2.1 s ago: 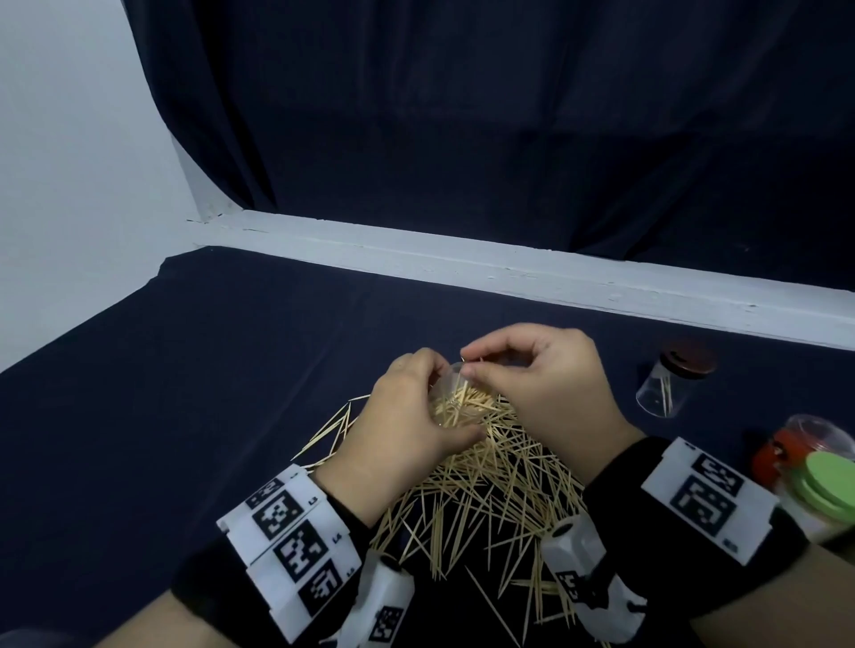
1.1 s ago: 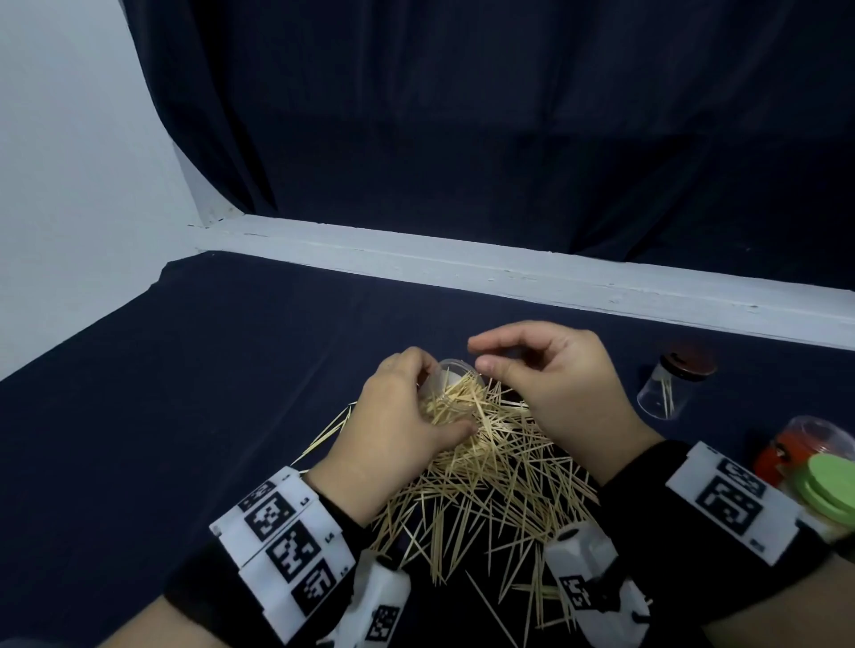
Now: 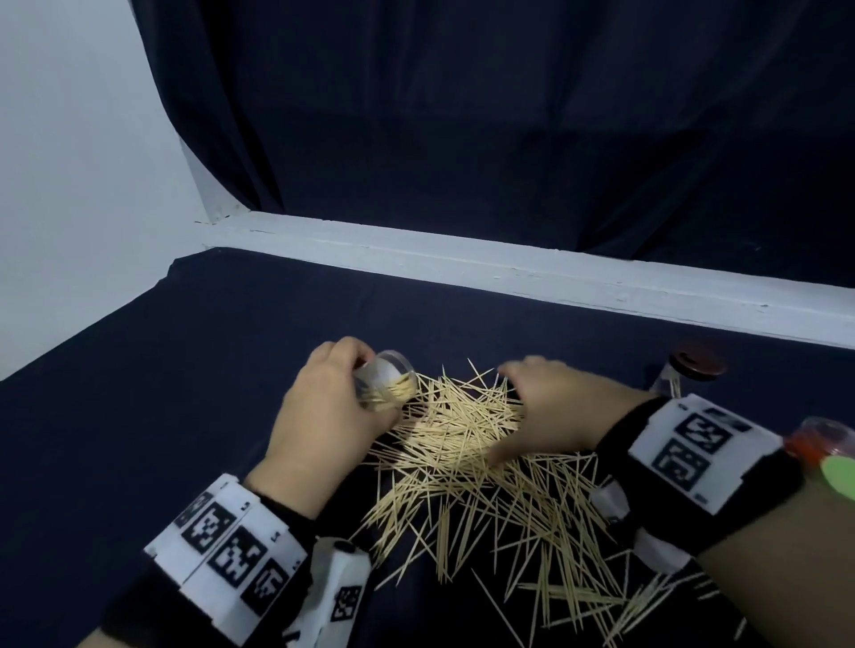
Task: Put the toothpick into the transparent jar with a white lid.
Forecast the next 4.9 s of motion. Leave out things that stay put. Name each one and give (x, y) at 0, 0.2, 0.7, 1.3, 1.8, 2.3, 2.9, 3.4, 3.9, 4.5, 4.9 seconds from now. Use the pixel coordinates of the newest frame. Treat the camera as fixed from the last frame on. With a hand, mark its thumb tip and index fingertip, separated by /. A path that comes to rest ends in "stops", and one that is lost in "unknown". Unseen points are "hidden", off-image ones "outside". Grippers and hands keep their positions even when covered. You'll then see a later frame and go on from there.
small transparent jar: (385, 381) (370, 389) (380, 395) (377, 394) (432, 406) (436, 401) (437, 392) (438, 395) (442, 396) (439, 382) (440, 385)
pile of loose toothpicks: (465, 454) (444, 458) (440, 466) (478, 482) stops
bunch of toothpicks: hidden (449, 425) (451, 428) (474, 399) (451, 412) (458, 400) (458, 394) (454, 395) (451, 399) (443, 384) hidden
left hand: (402, 409)/(380, 367) (389, 418)/(364, 374) (398, 419)/(374, 379) (376, 405)/(373, 371) (435, 424)/(432, 383) (449, 437)/(436, 378) (459, 426)/(438, 378) (463, 433)/(447, 378) (459, 432)/(454, 376) (448, 410)/(441, 358) (443, 414)/(450, 364)
right hand: (479, 458)/(494, 368) (453, 495)/(471, 417) (460, 454)/(472, 419) (495, 422)/(504, 412) (487, 407)/(474, 410) (469, 434)/(454, 340) (470, 377)/(476, 336) (461, 396)/(451, 374) (458, 404)/(456, 394) (459, 388)/(468, 364) (453, 383)/(446, 367)

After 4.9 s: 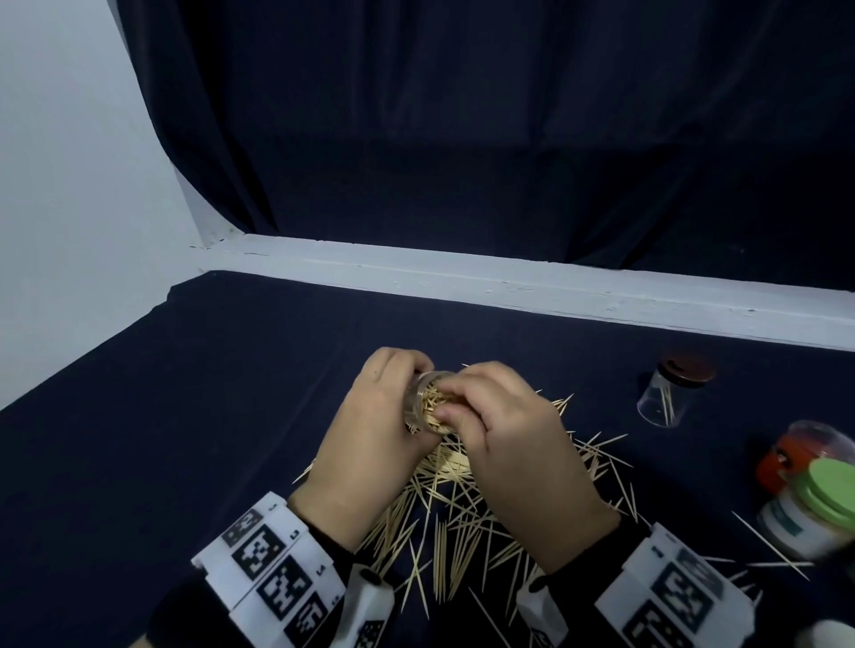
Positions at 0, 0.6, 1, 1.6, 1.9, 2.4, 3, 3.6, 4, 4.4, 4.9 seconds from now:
small transparent jar: (430, 402) (436, 410) (433, 408) (434, 409) (431, 402) (436, 402) (433, 406) (370, 421) (378, 426) (383, 426) (391, 430)
pile of loose toothpicks: (452, 500) (452, 500) (452, 500) (452, 500) (452, 500) (452, 500) (452, 500) (474, 491) (456, 484) (467, 486) (467, 486)
left hand: (435, 430)/(439, 380) (441, 437)/(449, 388) (443, 434)/(443, 384) (440, 434)/(443, 384) (434, 429)/(439, 376) (442, 427)/(445, 376) (444, 434)/(438, 381) (384, 458)/(375, 403) (389, 462)/(382, 410) (395, 465)/(387, 413) (405, 466)/(394, 413)
right hand: (441, 400)/(434, 384) (452, 417)/(435, 395) (466, 421)/(448, 410) (461, 410)/(453, 396) (463, 442)/(425, 413) (453, 415)/(434, 406) (456, 412)/(447, 413) (528, 565)/(572, 476) (487, 467)/(498, 418) outside/(614, 576) (543, 518)/(545, 515)

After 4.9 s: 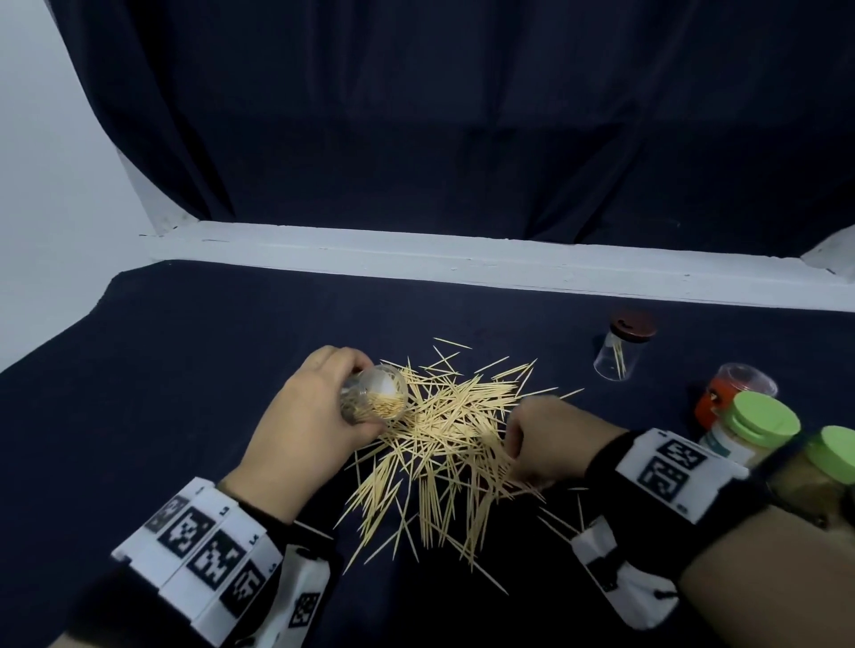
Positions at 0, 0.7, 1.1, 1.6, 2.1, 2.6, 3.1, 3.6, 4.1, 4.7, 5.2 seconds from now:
small transparent jar: (373, 395) (378, 397) (385, 401) (383, 401) (399, 399) (412, 395) (421, 395) (421, 388) (424, 386) (425, 374) (427, 375)
pile of loose toothpicks: (448, 438) (431, 427) (433, 427) (445, 443) stops
bunch of toothpicks: hidden (457, 426) (456, 425) (456, 406) (435, 399) (435, 389) (437, 389) (433, 387) (430, 387) (432, 374) (438, 374)
left hand: (388, 428)/(375, 379) (393, 428)/(383, 379) (401, 429)/(389, 379) (400, 428)/(388, 380) (414, 428)/(409, 376) (431, 424)/(414, 367) (446, 430)/(432, 371) (443, 424)/(429, 367) (444, 421)/(438, 365) (438, 398)/(437, 354) (435, 404)/(436, 353)
right hand: (516, 466)/(518, 464) (454, 467)/(473, 428) (469, 455)/(476, 430) (508, 424)/(484, 419) (486, 404)/(464, 403) (444, 406)/(438, 359) (433, 395)/(431, 376) (446, 372)/(436, 368) (438, 383)/(435, 378) (434, 389)/(432, 375) (445, 386)/(448, 380)

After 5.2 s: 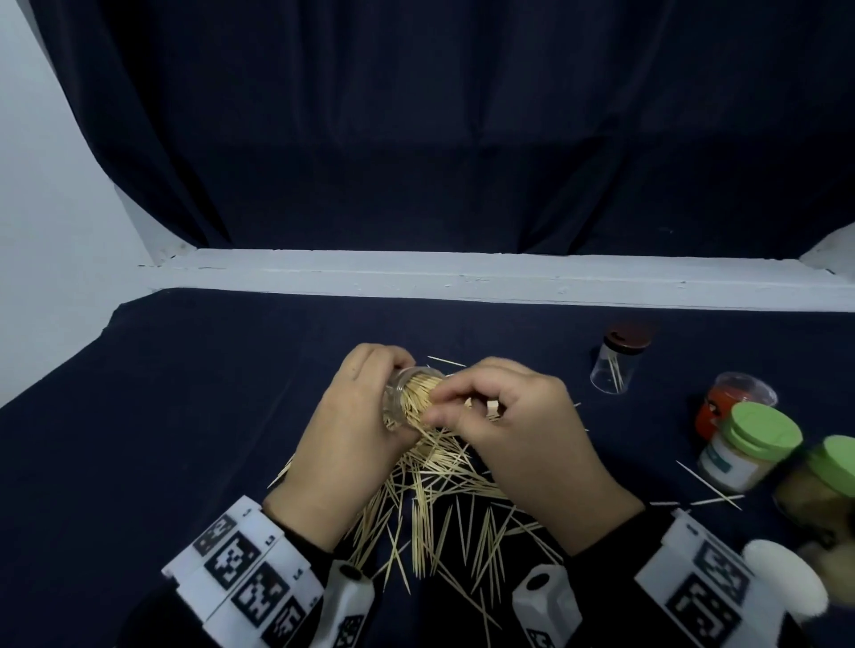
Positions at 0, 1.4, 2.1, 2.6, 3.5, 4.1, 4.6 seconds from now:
small transparent jar: (412, 398) (375, 440) (383, 442) (389, 443) (385, 442) (390, 445) (397, 444)
pile of loose toothpicks: (430, 484) (435, 476) (439, 475) (444, 475) (441, 482) (447, 477) (467, 499)
bunch of toothpicks: hidden hidden hidden hidden hidden (475, 480) (467, 495)
left hand: (422, 427)/(419, 375) (390, 480)/(377, 423) (395, 477)/(383, 421) (402, 481)/(390, 424) (399, 479)/(386, 424) (403, 482)/(391, 424) (408, 481)/(398, 427)
right hand: (426, 410)/(428, 404) (478, 568)/(507, 571) (502, 529)/(524, 494) (570, 538)/(602, 525) (502, 570)/(541, 536) (495, 537)/(471, 460) (493, 500)/(494, 495)

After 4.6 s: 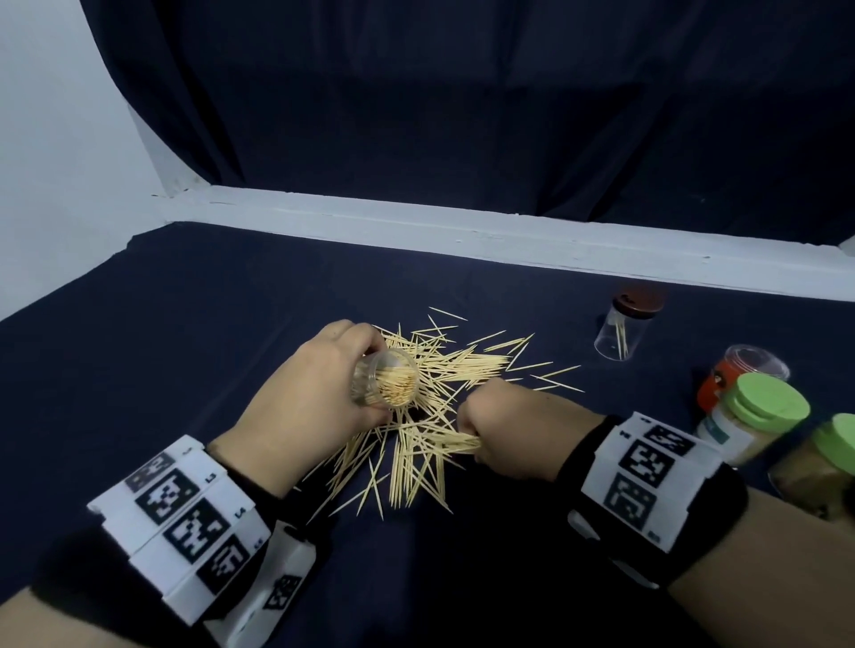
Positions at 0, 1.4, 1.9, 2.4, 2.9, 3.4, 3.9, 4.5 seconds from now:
small transparent jar: (385, 378) (449, 390) (435, 378) (433, 370) (430, 363) (432, 357) (439, 362) (439, 368)
bunch of toothpicks: (452, 440) (455, 400) (461, 379) (458, 370) (468, 356) (465, 353) (465, 360) (458, 370)
left hand: (392, 416)/(388, 362) (450, 430)/(455, 366) (461, 419)/(452, 356) (460, 416)/(452, 355) (460, 405)/(445, 345) (460, 402)/(449, 338) (463, 407)/(457, 342) (463, 412)/(463, 352)
right hand: (478, 447)/(479, 442) (493, 395)/(464, 378) (462, 376)/(441, 327) (468, 364)/(462, 355) (480, 337)/(477, 334) (474, 342)/(472, 320) (464, 371)/(470, 351) (462, 374)/(452, 365)

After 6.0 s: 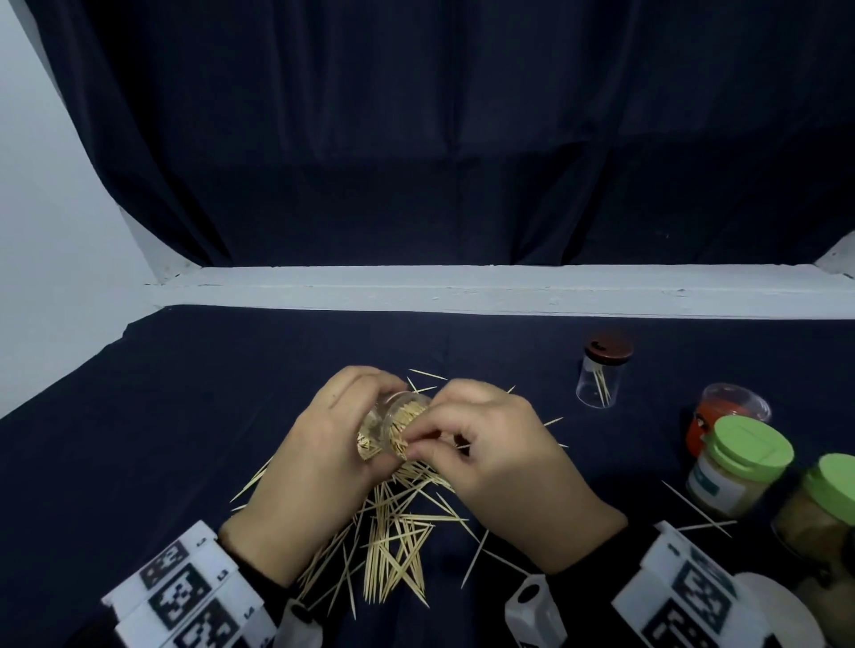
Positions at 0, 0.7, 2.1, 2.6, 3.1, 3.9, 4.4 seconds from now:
small transparent jar: (393, 425) (392, 423) (302, 444) (304, 441) stops
pile of loose toothpicks: (397, 510) (397, 510) (377, 472) (384, 469) (377, 472) (366, 478) (366, 478)
bunch of toothpicks: hidden hidden hidden hidden (436, 439) (430, 446) (415, 415)
left hand: (408, 457)/(412, 398) (402, 457)/(399, 400) (320, 484)/(311, 424) (323, 485)/(313, 422) stops
right hand: (405, 444)/(397, 440) (439, 404)/(424, 407) (454, 453)/(463, 449) (464, 413)/(447, 410) (416, 469)/(446, 426) (451, 441)/(451, 427) (462, 422)/(442, 427)

